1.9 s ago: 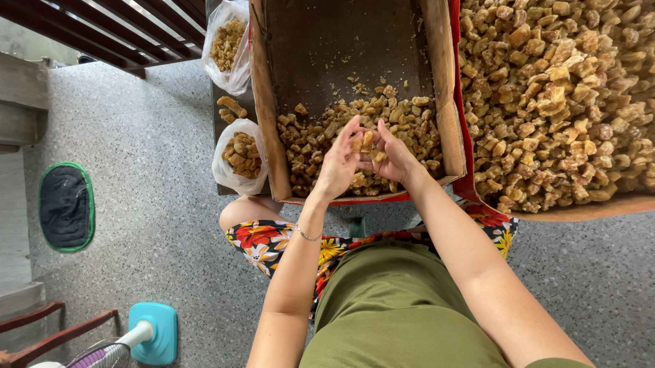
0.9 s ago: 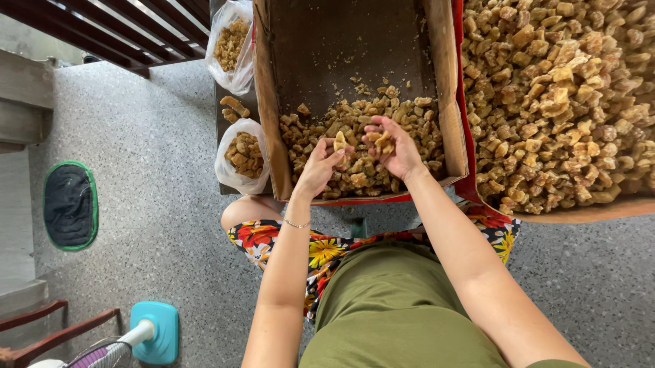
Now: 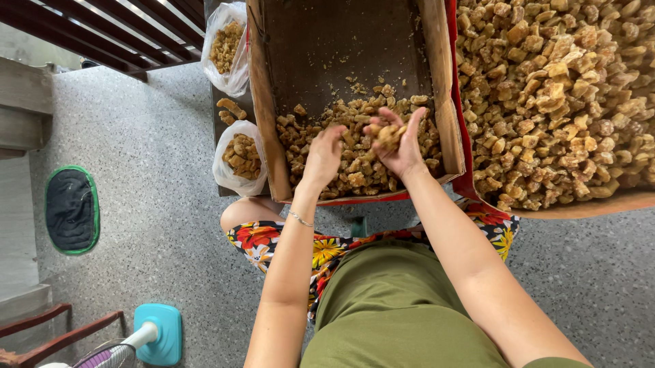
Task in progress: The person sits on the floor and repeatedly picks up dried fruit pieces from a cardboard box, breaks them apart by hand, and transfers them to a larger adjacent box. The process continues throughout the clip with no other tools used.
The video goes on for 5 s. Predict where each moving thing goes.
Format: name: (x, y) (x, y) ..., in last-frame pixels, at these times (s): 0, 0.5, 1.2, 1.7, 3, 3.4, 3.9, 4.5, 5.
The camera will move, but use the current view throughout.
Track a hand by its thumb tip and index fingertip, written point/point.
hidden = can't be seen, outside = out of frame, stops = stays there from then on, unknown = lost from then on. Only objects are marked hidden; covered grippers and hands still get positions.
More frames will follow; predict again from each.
handful of dried fruit pieces: (389, 135) (396, 129) (372, 143) (367, 142) (361, 146) (367, 141) (516, 53) hidden hidden
left hand: (342, 143)/(348, 125) (325, 161)/(326, 151) (343, 146)/(344, 133) (345, 125)/(340, 109) (361, 147)/(354, 114) (332, 140)/(323, 118) (318, 156)/(314, 140) (401, 156)/(402, 125) (344, 158)/(344, 133)
right hand: (427, 107)/(384, 114) (424, 106)/(401, 120) (395, 109)/(365, 116) (378, 116)/(356, 115) (382, 116)/(349, 125) (381, 115)/(358, 118) (558, 28)/(525, 31) (455, 78)/(450, 81) (416, 102)/(413, 105)

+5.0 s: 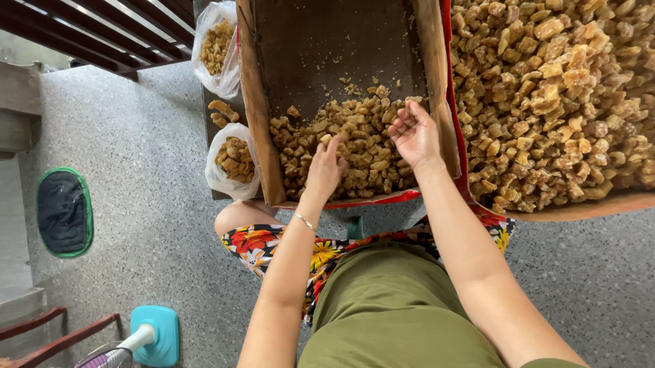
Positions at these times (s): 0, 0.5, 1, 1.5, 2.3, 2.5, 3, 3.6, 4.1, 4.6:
handful of dried fruit pieces: hidden (348, 143) (364, 147) (361, 143) (371, 146) (370, 145) (367, 147) (375, 139) (370, 136) (366, 146)
dried fruit piece: hidden hidden hidden hidden (332, 151) (277, 161) (230, 171) hidden hidden hidden
left hand: (339, 161)/(340, 135) (345, 160)/(342, 121) (355, 155)/(365, 114) (347, 139)/(348, 129) (323, 150)/(325, 147) (264, 165)/(267, 162) (228, 177)/(220, 167) (311, 145)/(306, 126) (327, 158)/(324, 144) (364, 135)/(359, 119)
right hand: (412, 104)/(409, 106) (377, 115)/(351, 119) (379, 115)/(351, 121) (376, 117)/(352, 117) (384, 115)/(365, 129) (384, 115)/(368, 127) (375, 120)/(363, 127) (388, 113)/(375, 117) (382, 109)/(365, 112) (390, 111)/(353, 116)

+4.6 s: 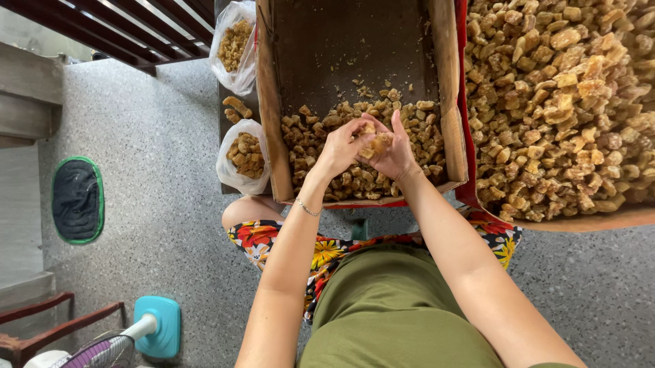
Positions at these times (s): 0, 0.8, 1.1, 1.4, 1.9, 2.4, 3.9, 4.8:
left hand: (375, 133)/(370, 117) (324, 120)/(342, 118) (345, 127)/(351, 115) (358, 128)/(356, 110) (348, 174)/(342, 156) (350, 143)/(355, 124) (327, 143)/(334, 129) (348, 118)/(358, 114)
right hand: (402, 111)/(364, 115) (389, 117)/(374, 113) (395, 112)/(373, 111) (402, 111)/(371, 112) (389, 121)/(375, 105) (403, 109)/(364, 111) (400, 112)/(372, 110) (389, 113)/(355, 117)

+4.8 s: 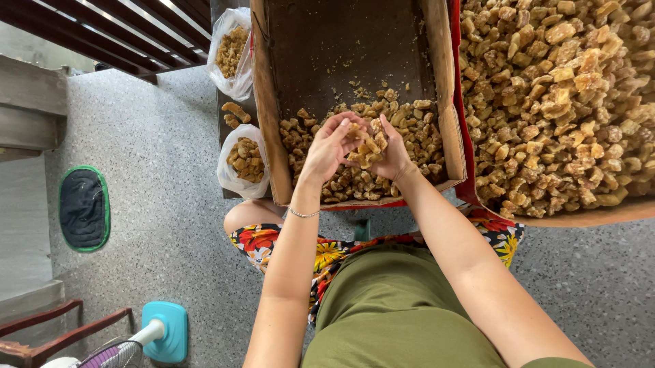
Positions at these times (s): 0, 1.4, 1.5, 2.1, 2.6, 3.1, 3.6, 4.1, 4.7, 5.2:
handful of dried fruit pieces: (368, 144) (374, 138) (377, 136) (551, 72) hidden hidden hidden hidden hidden hidden
handful of dried fruit pieces: hidden hidden hidden hidden hidden (349, 146) (354, 143) (354, 143) (354, 144) (360, 132)
left hand: (344, 120)/(354, 115) (325, 145)/(324, 139) (319, 148)/(316, 140) (368, 157)/(351, 122) (335, 155)/(336, 137) (346, 155)/(346, 117) (315, 139)/(319, 135) (340, 145)/(336, 139) (335, 140)/(339, 142) (317, 152)/(320, 132)
right hand: (384, 114)/(351, 118) (392, 109)/(371, 118) (398, 106)/(377, 114) (584, 38)/(638, 8) (395, 97)/(393, 101) (376, 120)/(354, 125) (371, 119)/(347, 126) (363, 132)/(348, 129) (367, 123)/(355, 130) (368, 130)/(357, 112)

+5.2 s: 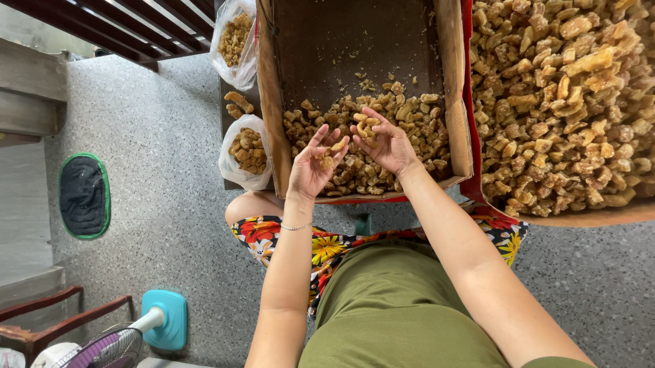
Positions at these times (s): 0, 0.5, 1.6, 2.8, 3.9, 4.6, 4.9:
handful of dried fruit pieces: (366, 128) (370, 139) (372, 142) hidden hidden hidden hidden
left hand: (323, 147)/(326, 127) (358, 130)/(367, 133) (356, 144)/(362, 123) (330, 144)/(324, 135) (339, 149)/(330, 144) (347, 113)/(352, 125) (330, 122)/(343, 126)
right hand: (375, 125)/(364, 107) (392, 108)/(359, 119) (388, 110)/(358, 119) (501, 67)/(508, 56) (383, 117)/(375, 117) (387, 111)/(355, 119) (383, 113)/(358, 115)

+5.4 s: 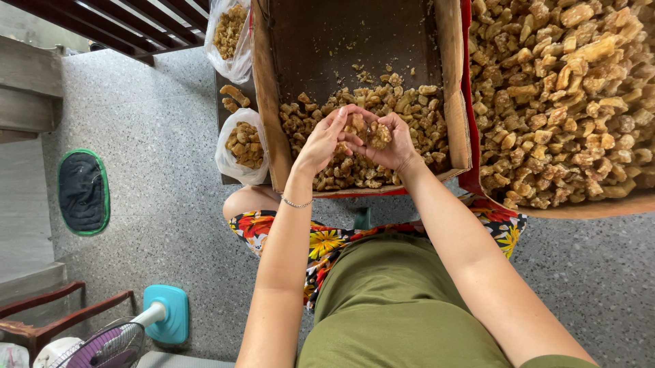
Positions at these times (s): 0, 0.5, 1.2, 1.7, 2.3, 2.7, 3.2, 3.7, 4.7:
handful of dried fruit pieces: (369, 132) (372, 129) (376, 129) (382, 126) (383, 127) (385, 126) (387, 125) (374, 129) (366, 135)
pale dried fruit piece: hidden hidden hidden (321, 167) (230, 157) hidden hidden hidden hidden
left hand: (342, 110)/(358, 109) (315, 114)/(327, 110) (322, 167)/(314, 161) (318, 170)/(319, 167) (230, 159)/(226, 157) (231, 139)/(226, 128) (350, 171)/(344, 141) (348, 128)/(341, 130) (349, 138)/(347, 108)
right hand: (381, 119)/(354, 110) (385, 107)/(360, 101) (380, 107)/(366, 100) (387, 106)/(378, 103) (387, 107)/(381, 104) (390, 107)/(381, 104) (405, 103)/(387, 103) (397, 101)/(367, 102) (384, 106)/(358, 110)

